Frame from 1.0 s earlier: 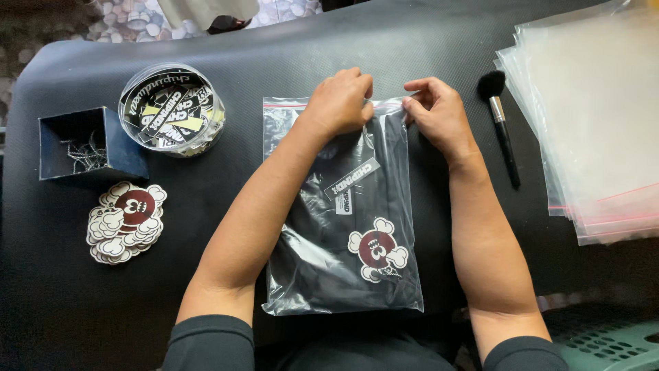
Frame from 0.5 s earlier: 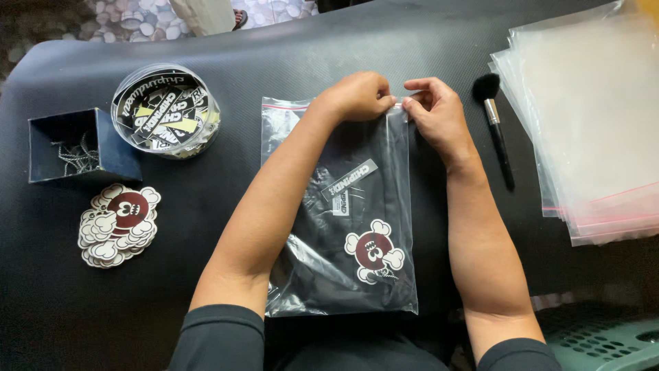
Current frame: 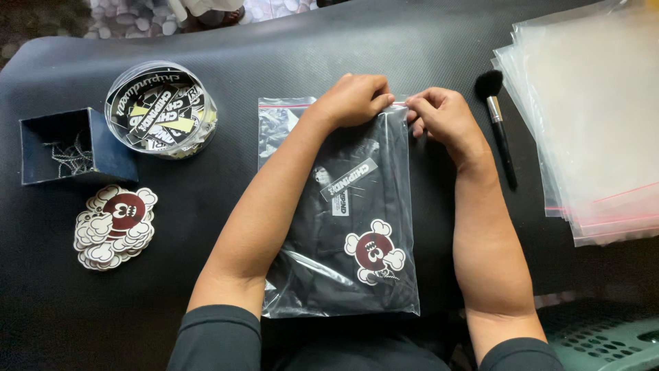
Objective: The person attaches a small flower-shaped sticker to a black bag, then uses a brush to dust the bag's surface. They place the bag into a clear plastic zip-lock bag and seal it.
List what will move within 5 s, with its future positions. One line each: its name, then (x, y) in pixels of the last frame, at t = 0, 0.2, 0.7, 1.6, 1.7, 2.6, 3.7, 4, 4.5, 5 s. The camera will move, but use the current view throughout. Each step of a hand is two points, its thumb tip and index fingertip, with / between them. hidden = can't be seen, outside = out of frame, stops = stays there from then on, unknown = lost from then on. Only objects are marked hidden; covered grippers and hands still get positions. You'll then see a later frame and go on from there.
left hand: (392, 98)/(384, 101) (391, 98)/(382, 101) (387, 98)/(376, 103) (381, 101)/(374, 107) stops
right hand: (408, 101)/(407, 103) (403, 103)/(403, 104) (401, 101)/(400, 104) (397, 103)/(398, 109) (397, 103)/(398, 109) (396, 103)/(397, 109) (395, 101)/(396, 108) (397, 102)/(398, 106) (389, 100)/(395, 82) (387, 102)/(396, 76)

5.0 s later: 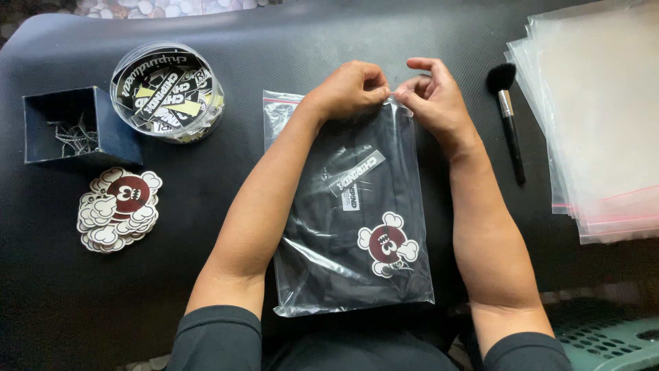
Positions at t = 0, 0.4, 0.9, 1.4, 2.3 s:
left hand: (387, 91)/(382, 97) (387, 92)/(383, 98) (383, 90)/(380, 97) (374, 93)/(365, 101) (376, 93)/(371, 99)
right hand: (397, 91)/(408, 65) (408, 93)/(415, 63) (396, 90)/(400, 68) (399, 90)/(403, 68) (389, 94)/(390, 68)

